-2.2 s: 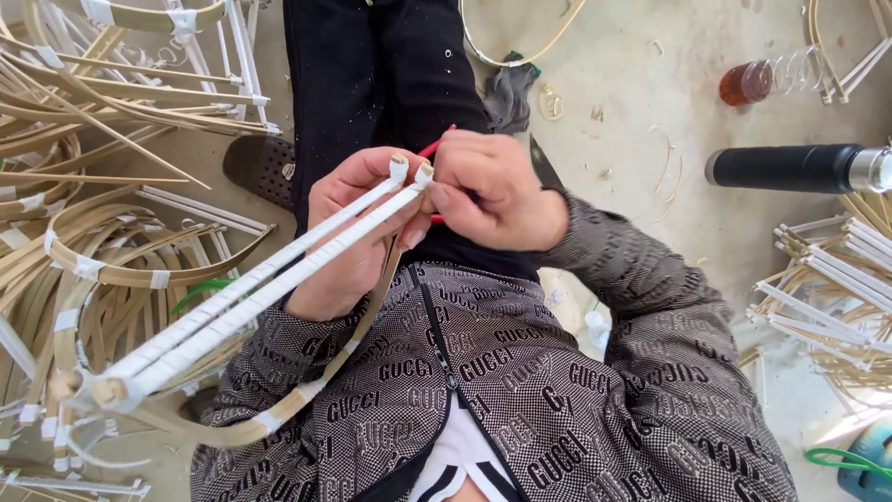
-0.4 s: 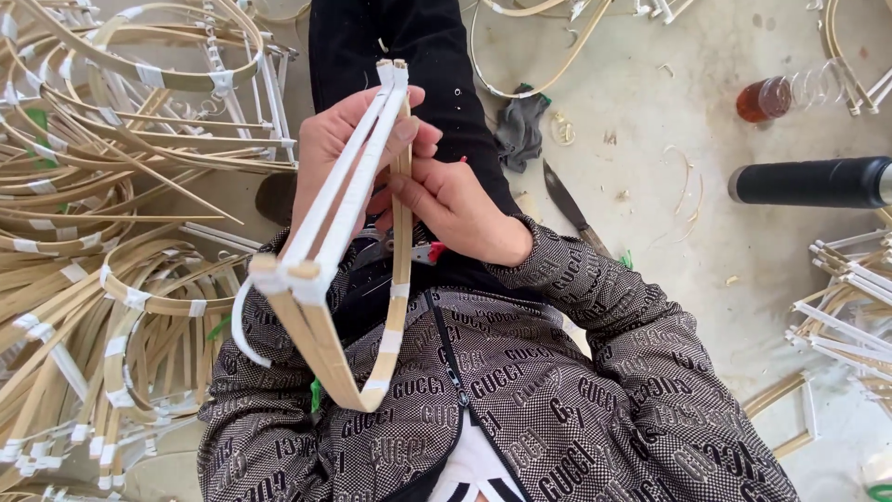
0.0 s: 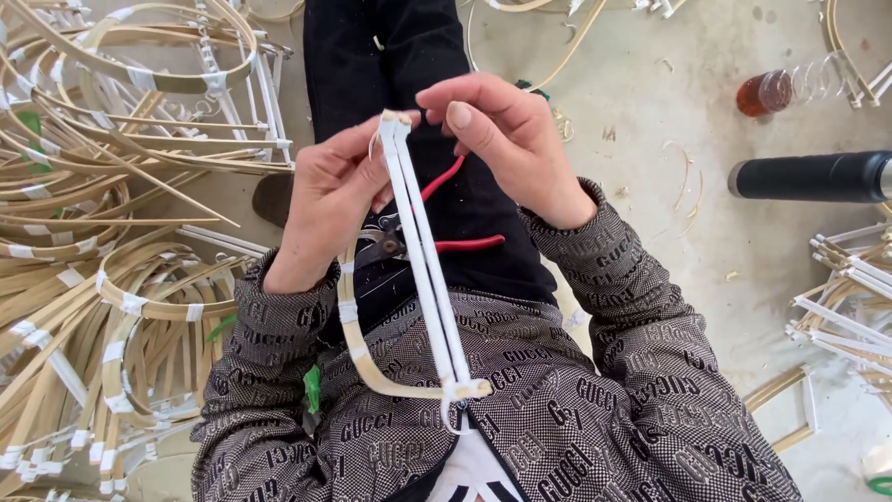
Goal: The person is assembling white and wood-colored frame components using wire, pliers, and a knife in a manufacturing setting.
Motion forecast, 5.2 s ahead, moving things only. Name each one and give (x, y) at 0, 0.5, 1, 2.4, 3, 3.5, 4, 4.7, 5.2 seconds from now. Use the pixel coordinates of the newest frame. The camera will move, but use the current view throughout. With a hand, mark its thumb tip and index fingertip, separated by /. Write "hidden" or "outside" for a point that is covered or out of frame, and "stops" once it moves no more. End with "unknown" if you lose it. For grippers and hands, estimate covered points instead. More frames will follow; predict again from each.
U-shaped bamboo frame with white crossbars: (404, 272) (430, 258) (253, 205) (280, 106) (279, 99) (280, 126) (248, 162) (303, 123) (344, 140)
knife with wooden handle: (569, 204) (569, 204) (569, 204) (429, 217) (415, 209) (439, 237) (436, 215) (445, 192) (543, 212)
left hand: (394, 152)/(407, 115) (385, 143)/(400, 132) (265, 180)/(266, 152) (328, 132)/(299, 87) (306, 107)/(308, 70) (326, 120)/(311, 108) (304, 114)/(286, 85) (321, 103)/(300, 75) (308, 113)/(293, 91)

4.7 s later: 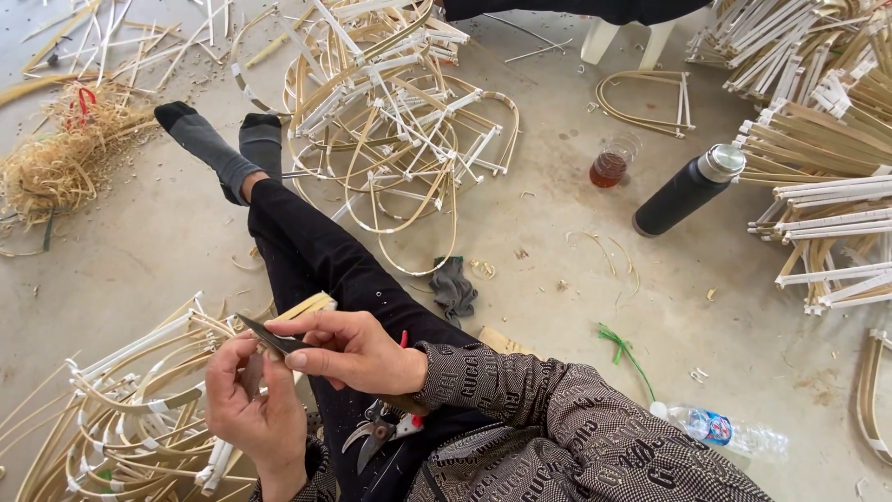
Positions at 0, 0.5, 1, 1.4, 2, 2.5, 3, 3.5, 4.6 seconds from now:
U-shaped bamboo frame with white crossbars: (265, 370) (292, 364) (286, 370) (294, 385) (283, 364) (274, 448) (315, 456) (343, 454) (316, 355)
knife with wooden handle: (328, 365) (422, 334) (381, 364) (387, 361) (404, 421) (395, 387) (379, 372) (390, 384) (523, 284)
left hand: (271, 352)/(254, 345) (264, 363)/(252, 355) (279, 359)/(257, 354) (256, 363)/(239, 354) (250, 358)/(211, 342) (258, 354)/(245, 326) (300, 364)/(287, 327) (302, 367)/(298, 355) (231, 369)/(212, 359)
right hand: (299, 359)/(273, 322) (377, 278)/(354, 241) (343, 346)/(306, 308) (350, 340)/(315, 314) (353, 421)/(316, 404) (372, 392)/(323, 349) (346, 347)/(316, 337) (348, 357)/(314, 341) (474, 250)/(474, 232)

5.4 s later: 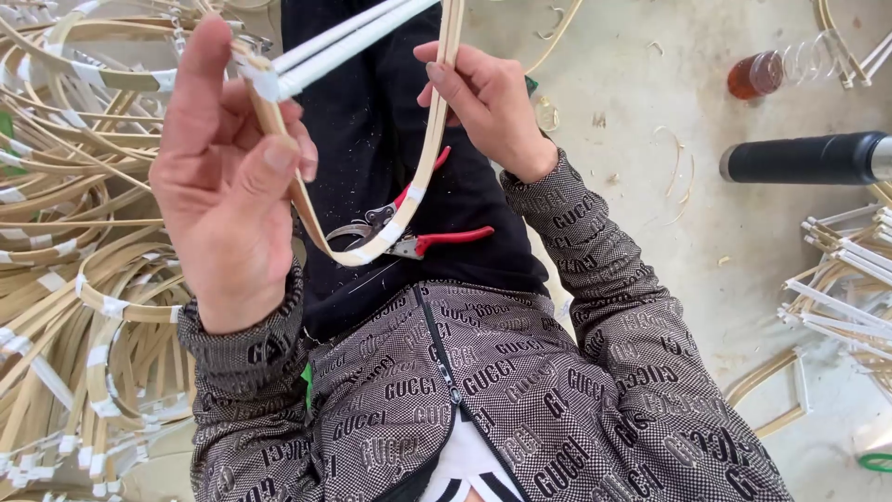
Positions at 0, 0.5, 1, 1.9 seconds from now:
U-shaped bamboo frame with white crossbars: (362, 119) (412, 140) (387, 144) hidden
left hand: (288, 142)/(219, 59) (367, 231)/(281, 96) (350, 245)/(332, 183) (84, 144)/(35, 115)
right hand: (436, 68)/(420, 51) (443, 65)/(422, 69) (471, 43)/(444, 60) unknown

